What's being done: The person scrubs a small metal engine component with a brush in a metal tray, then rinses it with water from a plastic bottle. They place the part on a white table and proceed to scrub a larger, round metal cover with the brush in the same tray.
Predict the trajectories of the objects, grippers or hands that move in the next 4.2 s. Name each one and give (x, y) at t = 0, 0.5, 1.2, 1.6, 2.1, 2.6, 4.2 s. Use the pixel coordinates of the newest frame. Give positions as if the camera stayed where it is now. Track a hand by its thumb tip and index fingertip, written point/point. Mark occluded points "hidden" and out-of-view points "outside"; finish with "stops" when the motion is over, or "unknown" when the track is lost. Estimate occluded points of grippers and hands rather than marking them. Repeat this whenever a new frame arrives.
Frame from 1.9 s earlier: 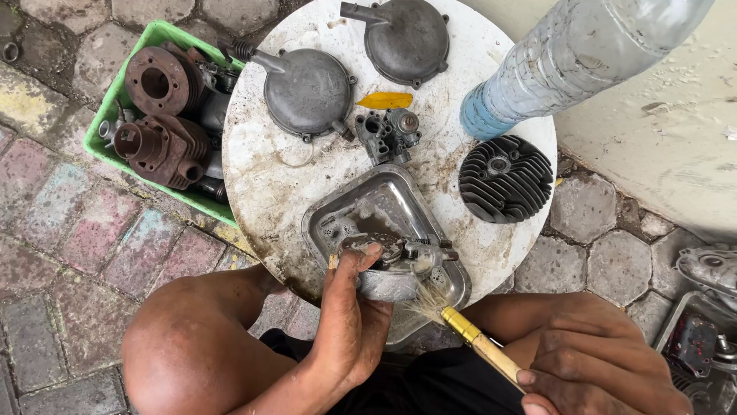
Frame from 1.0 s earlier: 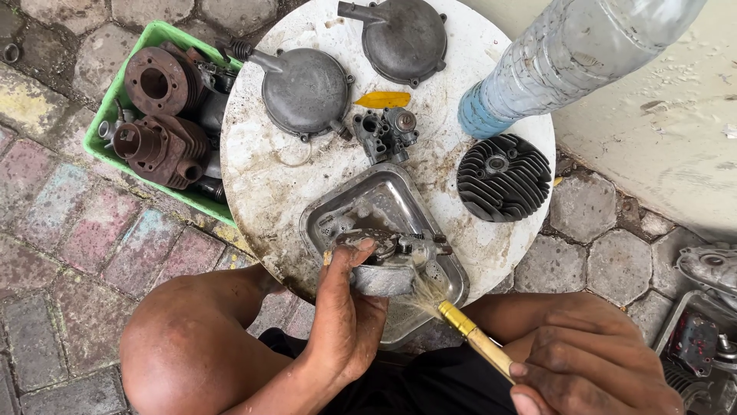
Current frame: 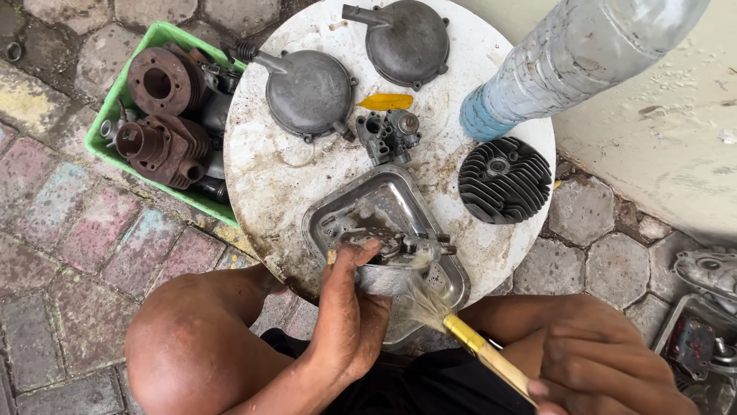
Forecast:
small metal carburetor: (388, 259) (392, 257) (394, 258) (381, 254) (382, 261) (369, 263) (374, 297)
wooden-handled paintbrush: (488, 354) (456, 355) (453, 350) (483, 344) (484, 354) (517, 350) (456, 366)
left hand: (364, 244)/(375, 247) (365, 247)/(377, 243) (373, 250)/(371, 266) (369, 263)/(369, 241) (369, 270)/(364, 221) (330, 243)/(375, 217) (351, 258)/(399, 256)
right hand: (539, 368)/(539, 361) (538, 400)/(503, 365) (482, 389)/(498, 387) (532, 368)/(540, 371) (515, 381)/(554, 396) (551, 397)/(554, 376) (490, 359)/(518, 377)

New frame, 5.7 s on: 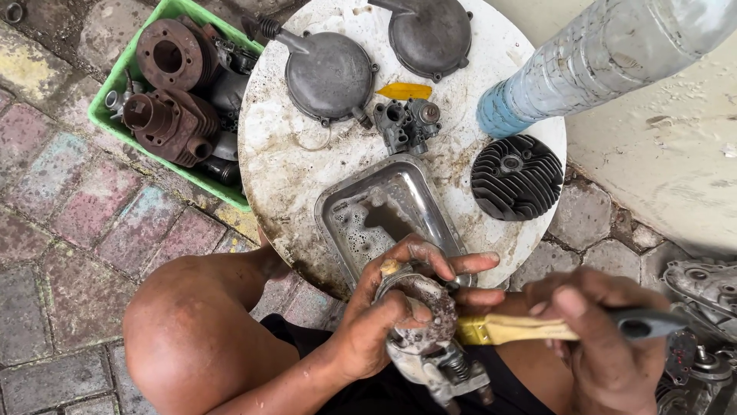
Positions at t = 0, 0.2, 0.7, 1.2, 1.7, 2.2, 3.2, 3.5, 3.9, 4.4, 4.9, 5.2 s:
wooden-handled paintbrush: (524, 329) (533, 320) (530, 324) (525, 335) (573, 345) (551, 355) (535, 368) (542, 364) (533, 366) (538, 350) (532, 356) (529, 355)
left hand: (423, 322)/(448, 284) (418, 324)/(452, 291) (428, 322)/(454, 297) (429, 303)/(451, 293) (420, 262)/(434, 272) (430, 273)/(442, 282) (429, 275)/(443, 280) (432, 275)/(442, 281) (432, 276)/(446, 282) (432, 269)/(441, 280) stops
right hand: (576, 293)/(554, 319) (580, 291)/(559, 308) (574, 292)/(554, 310) (580, 307)/(596, 287) (712, 391)/(639, 363) (688, 389)/(613, 379) (645, 400)/(591, 381) (663, 388)/(606, 381) (652, 397)/(595, 381) (659, 384)/(596, 373) (641, 386)/(587, 374) (624, 386)/(584, 370)

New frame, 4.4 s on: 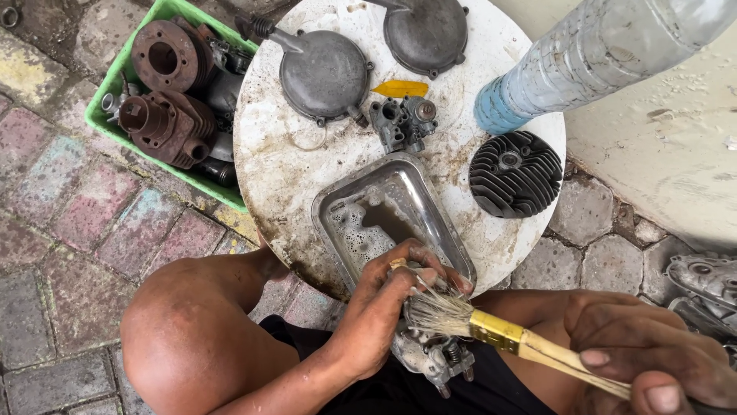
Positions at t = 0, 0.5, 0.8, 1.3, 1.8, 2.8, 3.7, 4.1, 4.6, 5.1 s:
wooden-handled paintbrush: (538, 349) (531, 356) (529, 354) (526, 361) (525, 361) (524, 362) (518, 367) (519, 364) (522, 363) (529, 354)
right hand: (660, 384)/(597, 373) (642, 386)/(587, 373) (624, 386)/(585, 369) (617, 400)/(579, 373) (606, 398)/(576, 372) (591, 405)/(564, 367) (550, 383)/(571, 390) outside/(556, 378) (573, 414)/(550, 373) (603, 410)/(562, 366)

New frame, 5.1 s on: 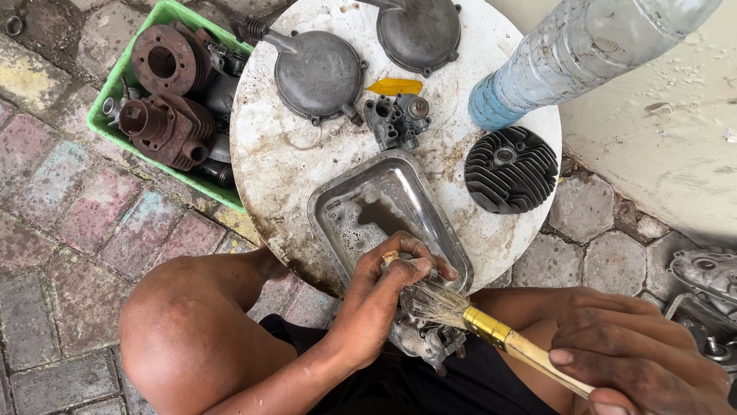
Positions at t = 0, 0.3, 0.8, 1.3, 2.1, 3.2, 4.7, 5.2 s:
small metal carburetor: (423, 318) (422, 318) (424, 318) (424, 317) (421, 316) (423, 316) (414, 301) (418, 307)
wooden-handled paintbrush: (521, 347) (519, 345) (519, 350) (519, 350) (515, 347) (515, 350) (524, 324) (521, 341)
left hand: (426, 260)/(434, 269) (426, 261)/(434, 271) (427, 262)/(434, 271) (426, 261)/(434, 270) (423, 260)/(430, 269) (428, 261)/(434, 271) (409, 257)/(418, 259) (410, 242)/(399, 237)
right hand: (593, 401)/(554, 359) (589, 392)/(553, 359) (579, 400)/(551, 363) (580, 408)/(557, 361) (576, 399)/(546, 362) (570, 402)/(548, 360) (600, 355)/(576, 370) (564, 340)/(528, 321)

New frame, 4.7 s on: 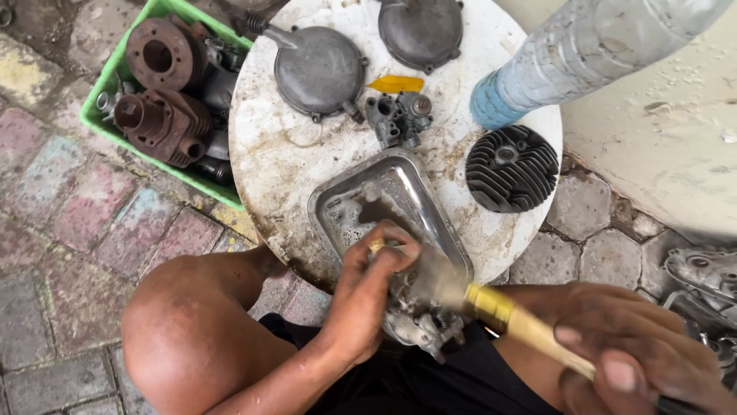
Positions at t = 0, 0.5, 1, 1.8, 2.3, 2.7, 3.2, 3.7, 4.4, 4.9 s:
small metal carburetor: (417, 302) (420, 307) (423, 304) (423, 317) (397, 292) (385, 276) (398, 300) (395, 304) (361, 229) (351, 228)
wooden-handled paintbrush: (529, 327) (524, 344) (514, 374) (544, 343) (537, 301) (515, 298) (501, 336) (468, 357) (470, 229) (453, 182)
left hand: (412, 258)/(422, 260) (414, 243)/(401, 237) (420, 243)/(423, 245) (419, 254)/(420, 271) (369, 255)/(388, 243) (331, 219)/(376, 213) (388, 222)/(407, 236) (405, 244)/(410, 244) (358, 208)/(335, 194) (350, 220)/(310, 194)
right hand: (606, 359)/(580, 374) (567, 342)/(530, 323) (547, 340)/(492, 306) (604, 349)/(586, 357) (625, 297)/(588, 311) (570, 287)/(547, 292) (557, 326)/(531, 320) (465, 349)/(451, 324) (477, 262)/(476, 233) (464, 199)/(474, 158)

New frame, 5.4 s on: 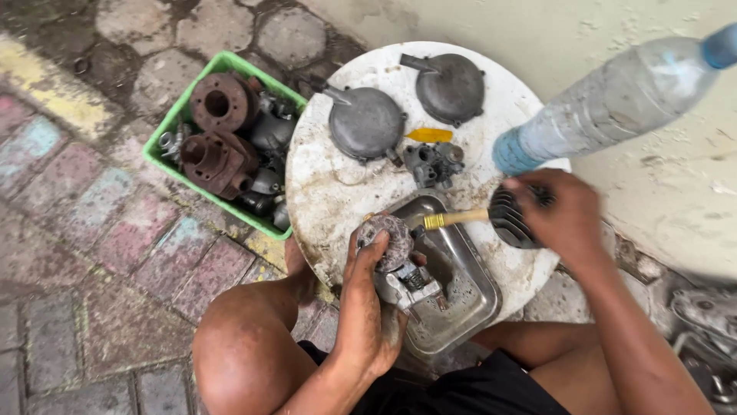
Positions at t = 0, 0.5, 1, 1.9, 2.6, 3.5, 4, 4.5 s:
small metal carburetor: (396, 258) (399, 262) (410, 249) (411, 251) (416, 264) (413, 266) (426, 261) (428, 251)
wooden-handled paintbrush: (465, 217) (455, 228) stops
plastic water bottle: (610, 104) (610, 104) (561, 108) (587, 195) (572, 211) (595, 237) (601, 223) (607, 209)
left hand: (382, 237)/(367, 220) (383, 240)/(382, 225) (400, 237)/(377, 215) (396, 233)/(364, 225) (407, 246)/(369, 234) (375, 236)/(398, 233) (385, 250)/(401, 239) (407, 236)/(391, 224)
right hand: (509, 183)/(517, 180) (564, 157)/(613, 136) (526, 136)/(583, 98) (564, 218)/(611, 169) (535, 222)/(532, 223) (599, 246)/(629, 231) unknown

